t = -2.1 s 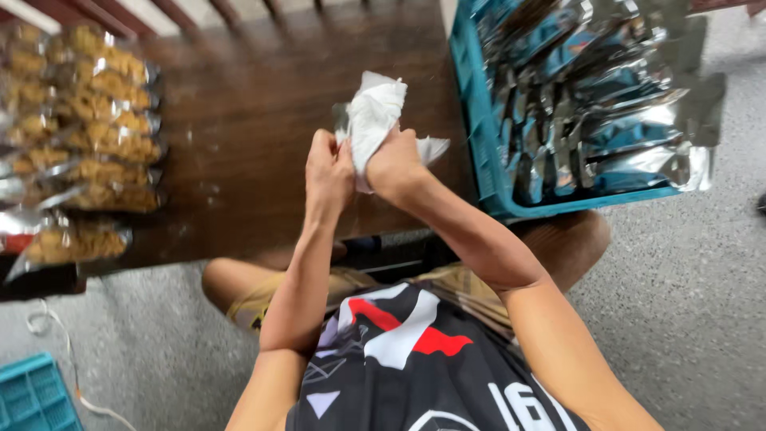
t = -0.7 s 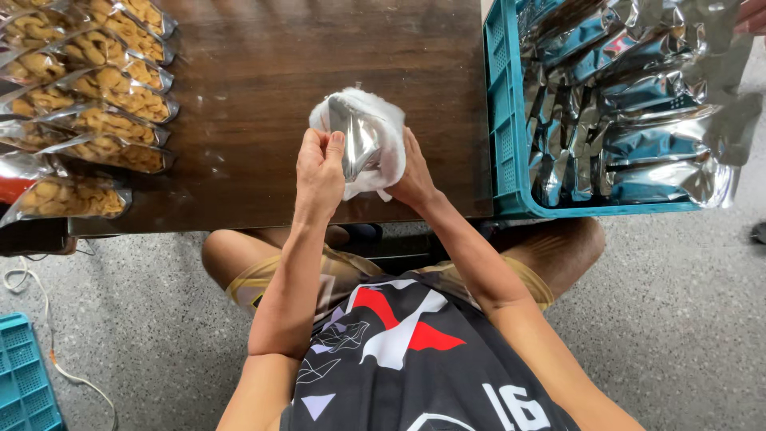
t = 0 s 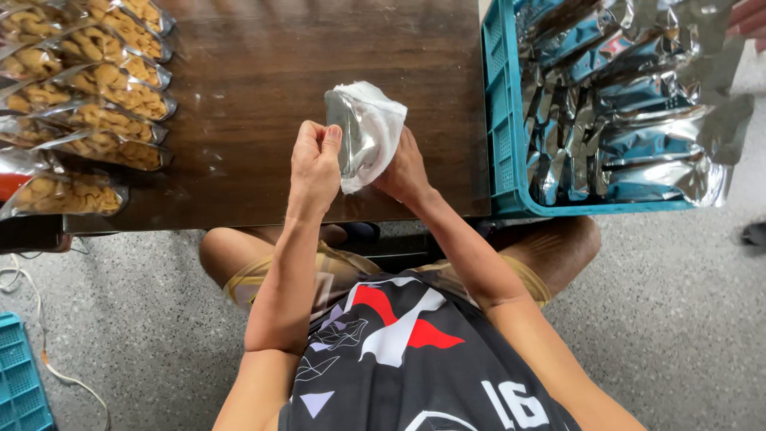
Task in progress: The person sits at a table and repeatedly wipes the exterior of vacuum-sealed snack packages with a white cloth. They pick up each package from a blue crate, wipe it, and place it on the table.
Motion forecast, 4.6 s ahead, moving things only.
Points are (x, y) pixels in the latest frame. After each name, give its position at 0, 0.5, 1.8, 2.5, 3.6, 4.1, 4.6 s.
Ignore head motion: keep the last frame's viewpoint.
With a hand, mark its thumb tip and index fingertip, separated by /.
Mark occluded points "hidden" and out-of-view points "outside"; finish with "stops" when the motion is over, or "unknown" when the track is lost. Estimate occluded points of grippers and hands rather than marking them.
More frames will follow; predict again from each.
white cloth: (378, 132) (383, 122) (361, 138) (395, 157) (404, 165) (396, 181) (419, 167)
silver and clear snack pouch: (349, 134) (357, 131) (342, 181) (356, 150) (360, 154) (373, 152) (381, 162)
left hand: (334, 126)/(334, 142) (341, 118)/(339, 136) (370, 171)/(357, 142) (359, 131)/(332, 126) (355, 152)/(358, 132) (371, 140)/(375, 142) (403, 136)/(403, 141)
right hand: (352, 168)/(364, 121) (361, 169)/(380, 123) (374, 150)/(362, 136) (400, 153)/(400, 144) (388, 191)/(385, 160) (407, 180)/(400, 168) (421, 164)/(417, 154)

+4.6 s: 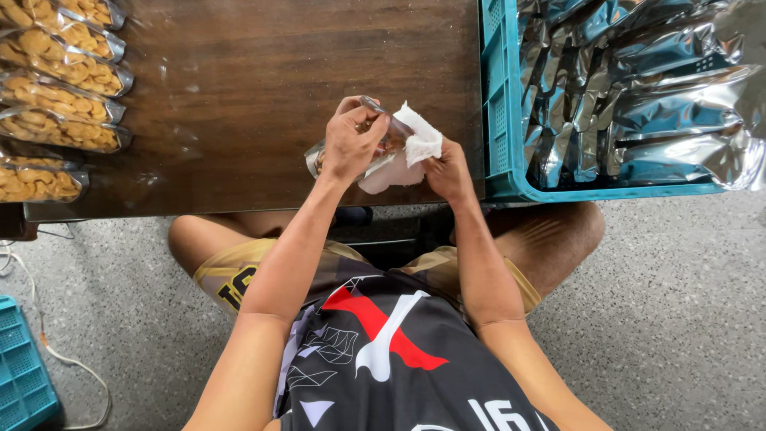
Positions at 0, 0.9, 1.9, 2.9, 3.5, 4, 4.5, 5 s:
white cloth: (409, 148) (404, 143) (220, 92) (312, 82) (547, 147) (642, 176) (701, 157) (483, 103)
silver and clear snack pouch: (365, 146) (346, 152) (102, 140) (84, 144) stops
silver and clear snack pouch: (682, 108) (682, 108) hidden hidden hidden hidden outside (461, 82)
left hand: (388, 117)/(390, 121) (396, 143)/(395, 132) (151, 135)/(86, 144) (310, 121)/(292, 98) (619, 74)/(578, 42) unknown
right hand: (412, 146)/(408, 133) (409, 133)/(408, 125) (267, 66)/(248, 59) (342, 84)/(341, 55) (559, 117)/(537, 114) (667, 154)/(654, 147) (681, 131)/(679, 123) (437, 119)/(434, 91)

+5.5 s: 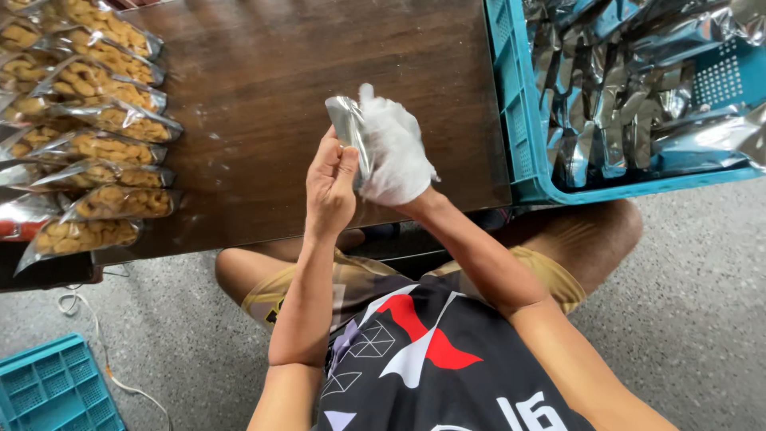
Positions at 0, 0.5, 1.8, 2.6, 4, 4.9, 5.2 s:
white cloth: (393, 148) (382, 150) (419, 158) (417, 157) (416, 161) (349, 154) (231, 161)
silver and clear snack pouch: (348, 134) hidden (365, 172) (369, 147) (350, 176) (308, 161) (214, 177)
left hand: (352, 150)/(359, 155) (362, 160)/(364, 170) (381, 177)/(358, 148) (371, 142)/(367, 146) (384, 152)/(376, 152) (319, 173)/(282, 156) (235, 183)/(172, 188)
right hand: (352, 159)/(352, 125) (357, 175)/(356, 152) (392, 155)/(384, 149) (412, 156)/(407, 149) (403, 165)/(400, 160) (343, 155)/(351, 152) (235, 176)/(245, 171)

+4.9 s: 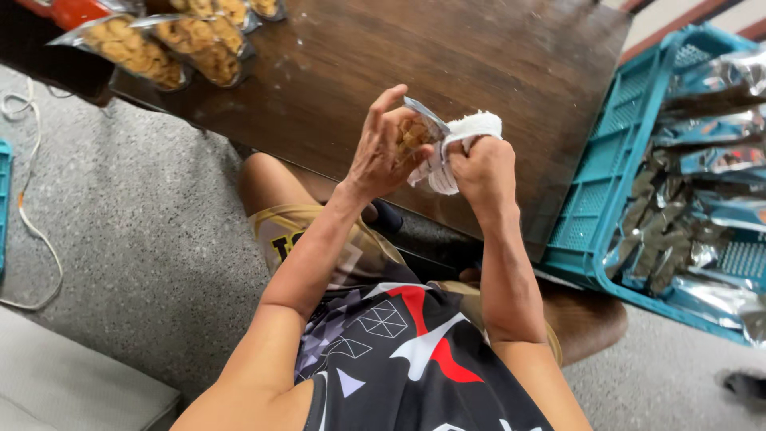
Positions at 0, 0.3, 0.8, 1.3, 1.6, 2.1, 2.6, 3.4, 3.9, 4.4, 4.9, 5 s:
white cloth: (457, 146) (349, 92) (281, 108) (574, 126) (765, 268) (730, 349) (685, 201) (488, 126) (472, 171) (479, 188) (516, 166) (508, 180)
silver and clear snack pouch: (414, 132) (279, 93) (170, 80) stops
silver and clear snack pouch: (716, 302) (716, 302) (716, 302) (716, 302) (716, 302) (704, 315) (658, 105) (454, 74) (469, 111) (478, 127) (452, 118) (456, 117)
left hand: (427, 149)/(408, 115) (331, 114)/(272, 86) (229, 100)/(166, 91) (487, 100)/(470, 126) (747, 197)/(729, 197) (756, 311)/outside (720, 175)/(750, 159) (469, 104)/(466, 116) (475, 134)/(467, 145) (486, 140)/(477, 152) (456, 131)/(451, 142) (460, 138)/(459, 144)
right hand: (453, 144)/(460, 145) (345, 108)/(356, 109) (292, 87)/(287, 79) (576, 127)/(585, 109) (715, 252)/(735, 251) (729, 310)/outside (670, 181)/(726, 157) (466, 118)/(487, 87) (485, 148)/(495, 141) (495, 154)/(494, 163) (528, 189)/(525, 165) (504, 202)/(506, 165)

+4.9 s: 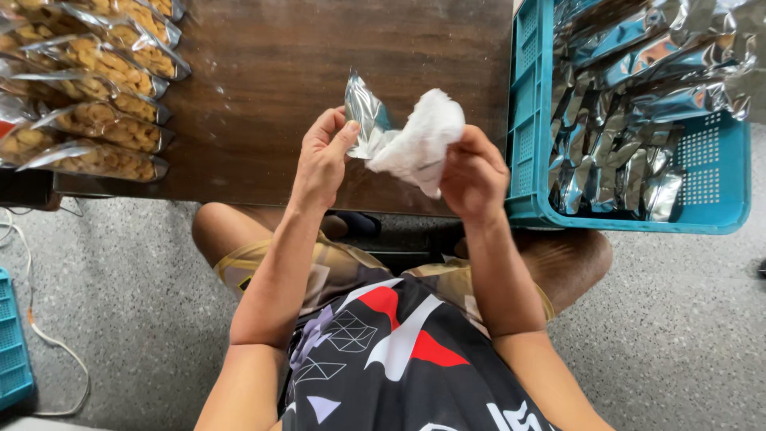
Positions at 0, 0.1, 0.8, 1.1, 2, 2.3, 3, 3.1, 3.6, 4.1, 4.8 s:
white cloth: (421, 141) (418, 157) (387, 126) (387, 146) (418, 187) (436, 182) (428, 174) (439, 178) (427, 170) (438, 178) (431, 176)
silver and clear snack pouch: (364, 115) (367, 113) (364, 98) (371, 115) (387, 139) (385, 140) (395, 148) (397, 149) (395, 149) (389, 142) (362, 164)
left hand: (357, 127)/(356, 139) (361, 132)/(363, 138) (371, 135)/(370, 141) (374, 139)/(372, 150) (385, 147)/(371, 105) (393, 158)/(373, 132) (405, 177)/(395, 152) (403, 171)/(389, 151) (394, 150)/(394, 147) (399, 140)/(388, 148) (420, 160)/(407, 158)
right hand: (440, 159)/(430, 138) (422, 178)/(412, 144) (368, 144)/(382, 103) (371, 157)/(387, 115) (393, 172)/(395, 151) (406, 171)/(405, 147) (414, 157)/(415, 143) (426, 154)/(425, 142) (417, 157)/(414, 147) (423, 161)/(415, 152) (410, 173)/(412, 157)

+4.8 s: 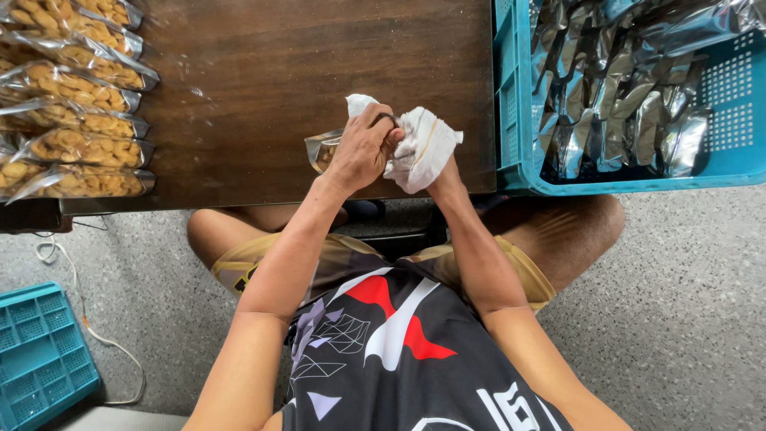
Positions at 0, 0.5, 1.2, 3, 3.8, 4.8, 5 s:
white cloth: (421, 148) (417, 155) (363, 97) (706, 113) (384, 52) (366, 120) (399, 100)
silver and clear snack pouch: (341, 146) (345, 138) outside hidden outside stops
silver and clear snack pouch: (694, 30) (694, 30) (694, 30) hidden hidden (348, 66) (372, 70)
left hand: (403, 134)/(391, 132) (361, 164)/(331, 113) outside unknown
right hand: (398, 148)/(400, 130) (381, 148)/(371, 129) (324, 73)/(319, 47) (751, 84)/outside (361, 95)/(366, 60) (348, 125)/(344, 74) (353, 118)/(361, 77)

